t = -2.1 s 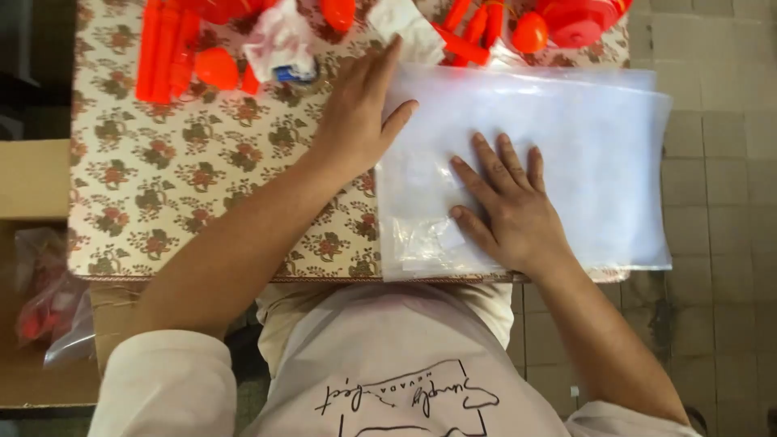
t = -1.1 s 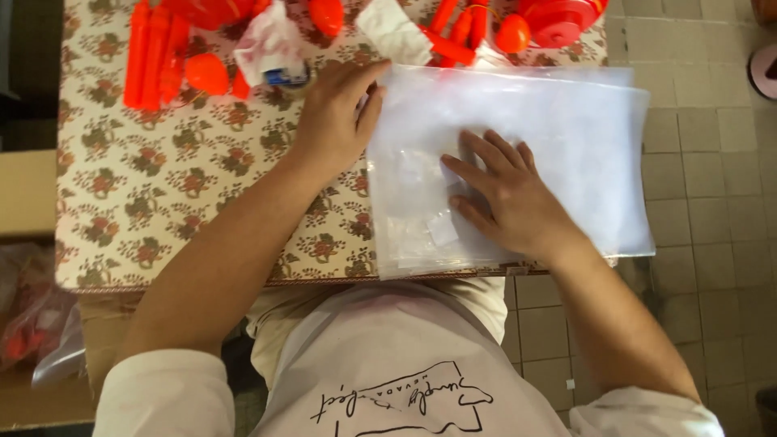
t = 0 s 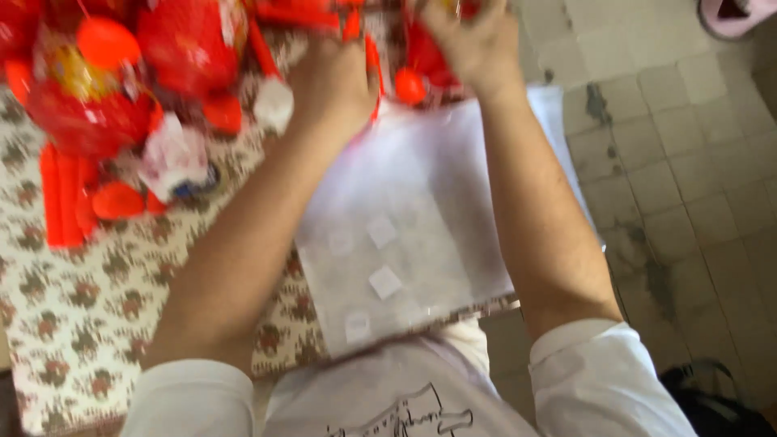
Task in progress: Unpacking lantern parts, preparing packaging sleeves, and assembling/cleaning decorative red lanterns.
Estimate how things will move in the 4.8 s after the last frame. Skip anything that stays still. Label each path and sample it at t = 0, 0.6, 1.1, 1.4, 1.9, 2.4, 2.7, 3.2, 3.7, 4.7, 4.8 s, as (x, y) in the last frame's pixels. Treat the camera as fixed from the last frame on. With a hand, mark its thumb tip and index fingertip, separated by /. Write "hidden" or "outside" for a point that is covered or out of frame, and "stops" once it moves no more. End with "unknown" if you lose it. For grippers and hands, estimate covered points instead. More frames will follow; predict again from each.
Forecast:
red decorated lantern with yellow fringe: (446, 32) outside outside (356, 113) (135, 299) (104, 308) stops
orange-red tube handle: (373, 70) (375, 63) (369, 38) (341, 299) (384, 313) (292, 257) (326, 231) (350, 241) (317, 237) stops
left hand: (366, 62)/(354, 74) (377, 85)/(364, 57) (377, 32)/outside (351, 276)/(340, 251) (365, 320)/(367, 303) (278, 265)/(280, 243) (305, 270)/(285, 280) (318, 259)/(311, 247) (288, 252)/(285, 256) (307, 253)/(297, 241) (302, 256)/(291, 243)

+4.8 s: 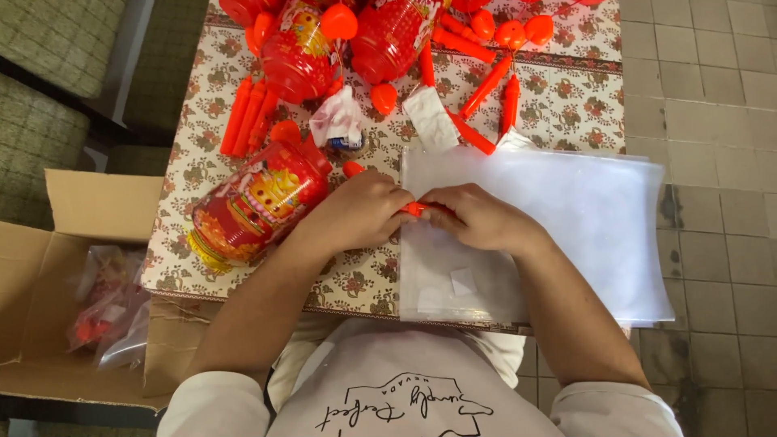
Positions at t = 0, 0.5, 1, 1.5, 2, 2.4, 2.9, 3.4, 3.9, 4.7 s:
orange-red tube handle: (422, 210) (434, 206) (429, 193) (421, 185) (461, 155) (452, 141) (488, 139) (487, 147) (458, 165) (445, 170)
folded white tissue: (430, 119) (430, 119) (430, 119) (430, 119) (430, 119) (429, 118) (445, 105) (460, 129) stops
crumpled pink-stained tissue: (336, 115) (336, 115) (336, 115) (336, 115) (336, 115) (336, 115) (336, 115) (354, 115) (343, 99) (353, 97)
left hand: (413, 222)/(405, 210) (409, 214)/(406, 204) (408, 206)/(408, 188) (405, 197)/(405, 181) (407, 203)/(400, 198) (406, 215)/(406, 203) (409, 177)/(416, 150) (341, 114)/(357, 96) (350, 146)/(358, 131) (349, 154)/(357, 134)
right hand: (427, 213)/(429, 220) (428, 214)/(426, 198) (420, 203)/(422, 188) (418, 191)/(414, 180) (457, 160)/(455, 139) (445, 146)/(460, 128) (457, 137)/(468, 112) (466, 149)/(472, 128) (442, 168)/(450, 136) (434, 172)/(434, 146)

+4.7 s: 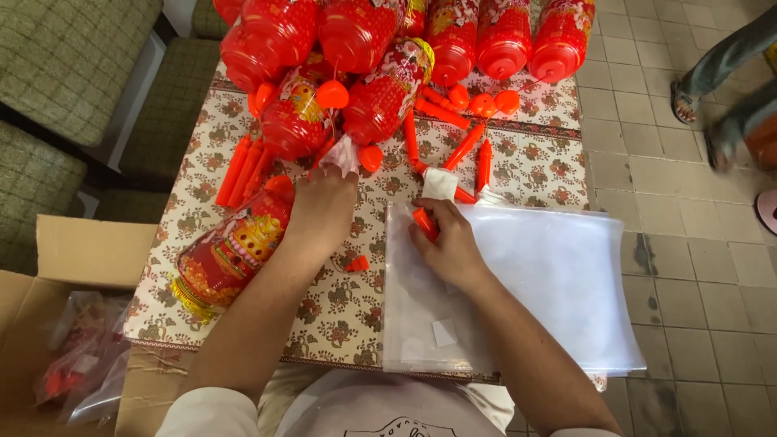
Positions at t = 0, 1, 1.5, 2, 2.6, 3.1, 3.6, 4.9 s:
orange-red tube handle: (425, 223) (425, 224) (412, 227) (413, 225) (433, 209) (420, 216) (425, 215) (416, 228)
small blue and white battery: hidden (389, 188) (390, 182) (407, 204) hidden hidden hidden hidden
small blue and white battery: hidden hidden hidden hidden hidden (406, 194) (422, 207) hidden
left hand: (336, 207)/(344, 189) (347, 196)/(364, 170) (389, 187)/(387, 163) (408, 205)/(411, 188) (387, 206)/(402, 203) (403, 195)/(401, 182) (377, 228)/(390, 207) (403, 230)/(407, 214)
right hand: (415, 225)/(415, 202) (416, 224)/(417, 203) (401, 231)/(394, 208) (405, 229)/(399, 212) (422, 216)/(416, 198) (413, 223)/(407, 207) (416, 221)/(411, 204) (407, 236)/(406, 222)

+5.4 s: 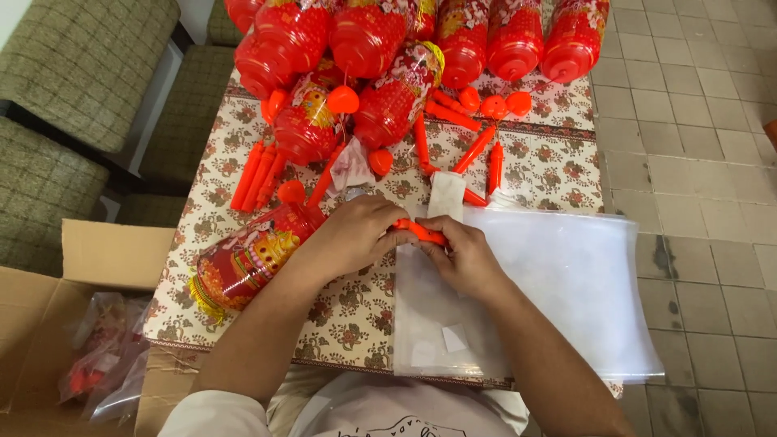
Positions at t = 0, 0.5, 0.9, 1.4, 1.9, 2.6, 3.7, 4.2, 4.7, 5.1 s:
orange-red tube handle: (427, 234) (422, 234) (423, 235) (421, 233) (424, 237) (423, 234) (422, 231) (412, 231) (414, 235) (422, 234)
left hand: (415, 238)/(408, 225) (407, 237)/(415, 224) (406, 239)/(412, 229) (405, 237)/(408, 230) (402, 241)/(403, 233) (402, 239)/(395, 234) (399, 237)/(396, 232) (402, 237)/(394, 233) (404, 241)/(400, 231) (393, 245)/(391, 197)
right hand: (418, 240)/(420, 226) (411, 242)/(412, 223) (419, 241)/(420, 233) (419, 242)/(419, 233) (417, 250)/(423, 227) (418, 241)/(421, 230) (419, 239)/(419, 229) (418, 236)/(415, 230) (418, 240)/(411, 239) (421, 244)/(412, 230)

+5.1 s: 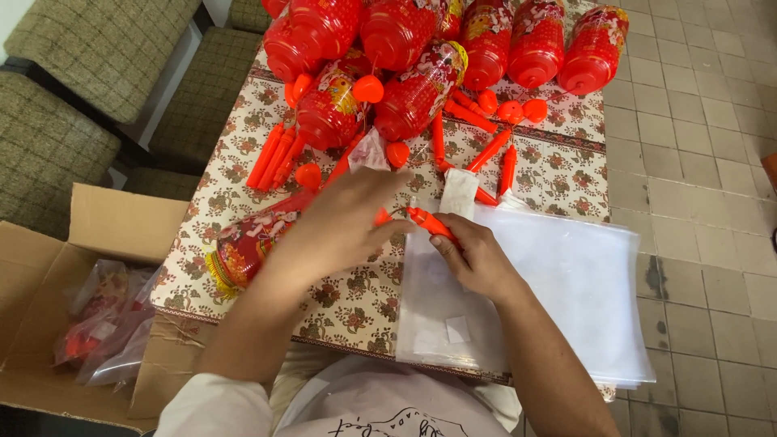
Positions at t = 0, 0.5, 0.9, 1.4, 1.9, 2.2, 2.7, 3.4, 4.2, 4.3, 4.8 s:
red decorated lantern with yellow fringe: (257, 240) (310, 249) (349, 201) (365, 200) stops
orange-red tube handle: (436, 226) (451, 226) (481, 209) (481, 216) (489, 218) (484, 221) stops
left hand: (411, 231)/(412, 184) (324, 298)/(324, 203) (345, 261)/(347, 155) (340, 207)/(385, 130) (355, 211)/(399, 137) (357, 207)/(401, 138) (352, 207)/(398, 144) (347, 203)/(396, 149) (343, 201)/(395, 155) stops
right hand: (434, 235)/(426, 221) (450, 232)/(443, 239) (484, 221)/(472, 235) (490, 227)/(462, 233) (497, 229)/(470, 232) (493, 231)/(467, 235) (489, 229)/(468, 238) stops

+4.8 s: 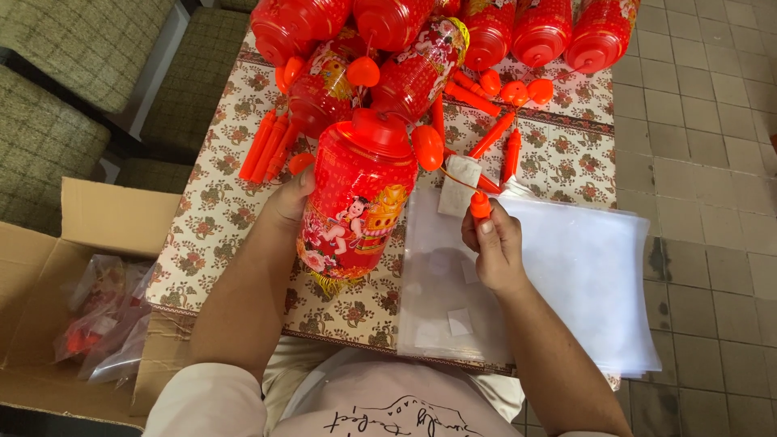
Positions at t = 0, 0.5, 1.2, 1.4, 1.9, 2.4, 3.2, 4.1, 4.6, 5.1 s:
red decorated lantern with yellow fringe: (357, 197) (358, 198) (357, 198) (358, 198) (338, 218) (315, 216) (282, 220) stops
orange-red tube handle: (481, 209) (481, 210) (479, 210) (479, 210) (465, 207) (446, 219) (438, 222) (425, 224) (434, 225) (441, 224)
left hand: (326, 191)/(387, 146) (326, 189)/(388, 149) (322, 187)/(387, 153) (322, 186)/(388, 154) (344, 265)/(384, 176) (326, 263)/(327, 172) (432, 229)/(434, 213) (420, 233)/(414, 218) (426, 234)/(424, 215) (427, 232)/(424, 212)
right hand: (485, 218)/(467, 233) (486, 220)/(466, 232) (485, 220)/(465, 233) (487, 220)/(466, 232) (470, 214)/(455, 226) (444, 220)/(440, 231) (444, 214)/(435, 225) (429, 225)/(424, 219) (440, 224)/(427, 228) (438, 228)/(428, 219)

